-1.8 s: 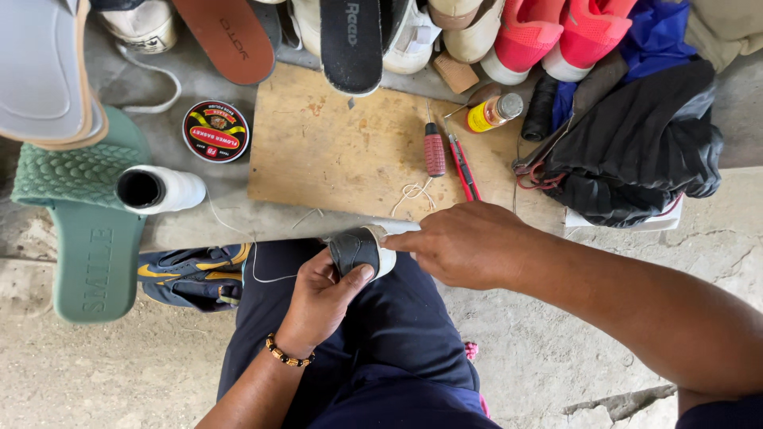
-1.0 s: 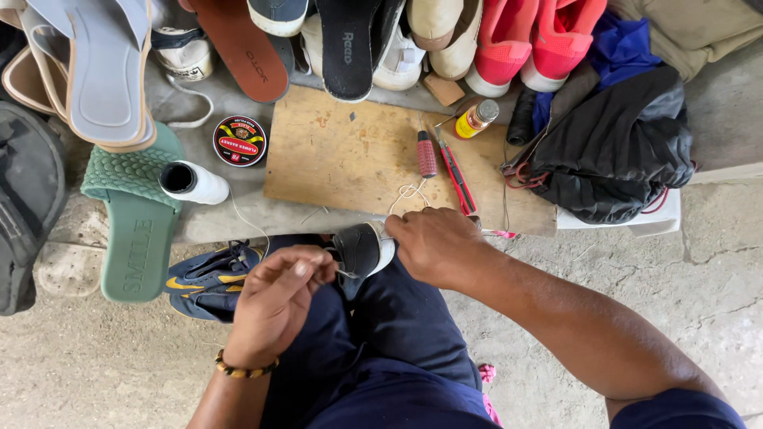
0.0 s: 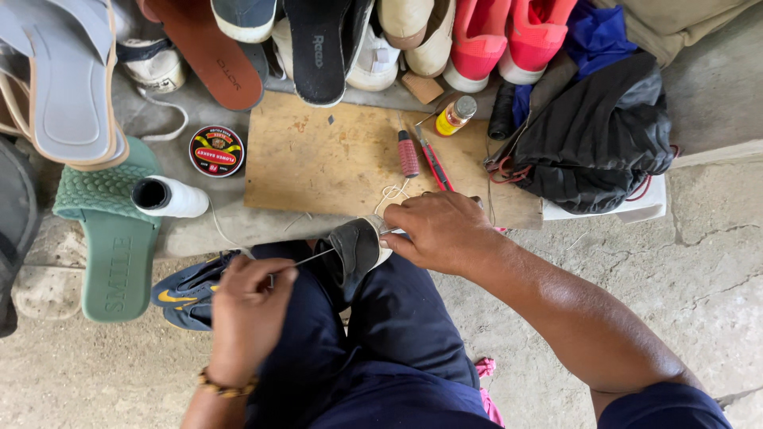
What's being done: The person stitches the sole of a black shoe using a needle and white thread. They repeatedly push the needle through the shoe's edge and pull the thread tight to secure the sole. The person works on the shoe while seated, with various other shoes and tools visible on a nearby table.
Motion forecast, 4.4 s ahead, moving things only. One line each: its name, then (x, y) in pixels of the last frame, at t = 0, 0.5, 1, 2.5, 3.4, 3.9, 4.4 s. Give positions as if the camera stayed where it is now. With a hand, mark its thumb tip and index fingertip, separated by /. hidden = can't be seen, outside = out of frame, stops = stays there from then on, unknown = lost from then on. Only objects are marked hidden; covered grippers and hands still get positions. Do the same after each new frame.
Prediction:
black sneaker with white sole: (356, 253) (357, 254) (355, 253) (341, 256) stops
stitching awl with wooden handle: (435, 217) (437, 218) (439, 218) (395, 232) (400, 235) (585, 260) (415, 279)
white thread: (304, 260) (266, 259) (266, 253) (280, 255) (294, 253) (491, 193) (493, 222)
left hand: (289, 273)/(293, 266) (333, 259)/(343, 245) (338, 257)/(349, 239) (261, 278)/(249, 256) (296, 276)/(288, 250) (314, 270)/(306, 254) (332, 265)/(324, 257)
right hand: (386, 240)/(400, 229) (386, 244)/(397, 235) (383, 238)/(412, 234) (395, 229)/(379, 228) (404, 234)/(390, 234) (688, 235)/(681, 150) (402, 243)/(376, 220)

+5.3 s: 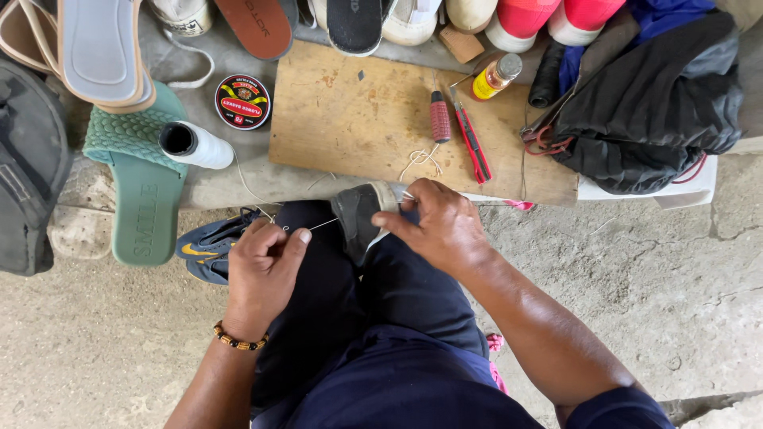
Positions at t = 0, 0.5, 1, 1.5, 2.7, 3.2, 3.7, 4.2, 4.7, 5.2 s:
black sneaker with white sole: (364, 220) (370, 238) (375, 271) (339, 264) (355, 276) (352, 282) (369, 267) (362, 255) (347, 249) (351, 233)
stitching awl with wooden handle: (412, 200) (476, 245) (445, 257) (456, 261) (432, 305) (428, 325) (423, 289) (424, 280) (458, 267) (461, 260)
white thread: (320, 225) (263, 220) stops
left hand: (303, 231)/(285, 256) (372, 230)/(370, 219) (378, 262)/(377, 254) (334, 245)/(331, 243) (287, 206)/(310, 212) (292, 211)/(322, 213) (347, 238)/(347, 234) (373, 281)/(353, 281) (342, 260)/(333, 264) (351, 256)/(327, 261)
right hand: (376, 217)/(409, 206) (458, 241)/(450, 236) (422, 263)/(423, 254) (434, 267)/(438, 255) (388, 327)/(392, 273) (382, 347)/(401, 282) (395, 306)/(401, 278) (394, 293)/(393, 253) (431, 278)/(428, 259) (433, 266)/(428, 251)

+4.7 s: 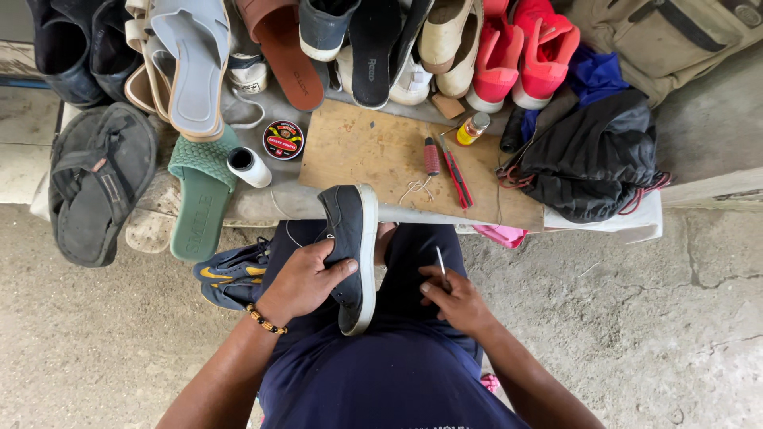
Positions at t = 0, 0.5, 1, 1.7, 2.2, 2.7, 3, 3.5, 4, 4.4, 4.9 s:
black sneaker with white sole: (353, 256) (357, 243) (356, 240) (368, 239) stops
stitching awl with wooden handle: (445, 279) (448, 273) (446, 269) (416, 260) (402, 211) (394, 206) (390, 203) (381, 200) (385, 201) hidden hidden
left hand: (348, 263)/(341, 268) (356, 259)/(336, 264) (355, 253)/(334, 261) (366, 263)/(351, 267) (362, 217)/(369, 214) (366, 218)/(367, 217) (369, 220)/(368, 218) (371, 222)/(369, 222) (372, 220)/(368, 221) stops
right hand: (422, 287)/(420, 272) (424, 277)/(420, 266) (425, 272)/(422, 263) (417, 267)/(405, 265) (409, 219)/(392, 203) (415, 216)/(393, 206) (414, 211)/(391, 205) (406, 198)/(398, 207) (410, 200)/(388, 203) (404, 198)/(383, 206) (402, 201)/(386, 208)

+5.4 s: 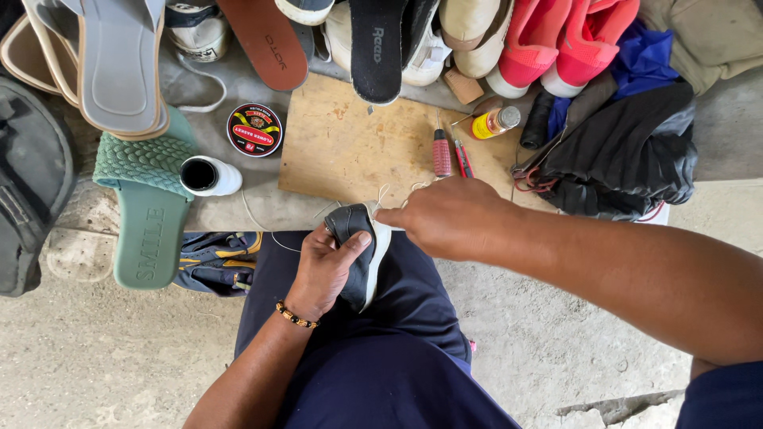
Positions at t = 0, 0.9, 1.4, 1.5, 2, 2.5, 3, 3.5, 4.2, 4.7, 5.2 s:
black sneaker with white sole: (360, 253) (361, 251) (354, 249) (353, 250) (376, 259) (376, 259) (376, 259) (375, 255) (377, 258) (365, 251) (371, 253)
stitching awl with wooden handle: hidden hidden (425, 223) (426, 224) (430, 222) (435, 223) (453, 225) (454, 226) (445, 218) (463, 216) (468, 210)
white thread: (279, 243) (279, 243) (279, 243) (279, 243) (321, 257) (299, 258) (262, 265) (277, 243) (330, 246) (281, 242) (281, 240)
left hand: (372, 231)/(365, 228) (371, 227)/(365, 231) (361, 228)/(358, 226) (347, 229)/(344, 223) (292, 268)/(302, 263) (273, 288)/(272, 283) (190, 296)/(188, 301) (342, 241)/(347, 234) (303, 256)/(311, 257) (354, 227)/(364, 214) (364, 229)/(372, 212)
right hand: (413, 223)/(388, 225) (401, 221)/(389, 223) (418, 235)/(412, 213) (419, 234)/(413, 211) (426, 231)/(416, 212) (431, 231)/(421, 212) (448, 233)/(438, 212) (444, 233)/(439, 212) (444, 226)/(441, 211) (406, 222)/(416, 223) (406, 225)/(419, 225)

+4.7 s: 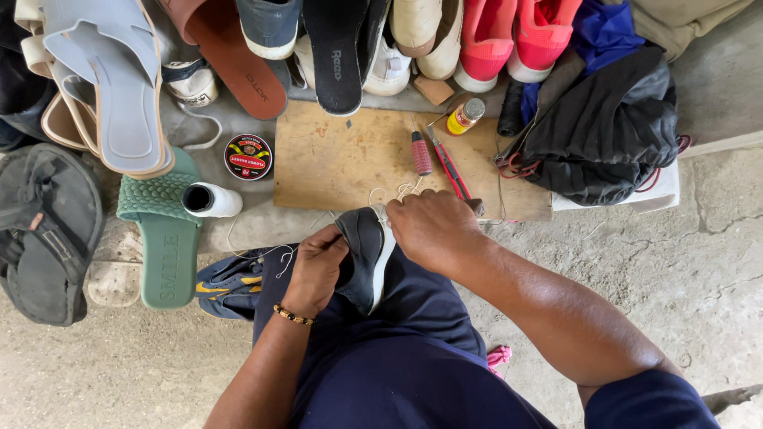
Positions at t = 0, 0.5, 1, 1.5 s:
stitching awl with wooden handle: (447, 210) (449, 202) (452, 201) (434, 248)
right hand: (393, 222)/(404, 223) (391, 224)/(406, 224) (391, 226)/(413, 219) (411, 203)/(411, 217)

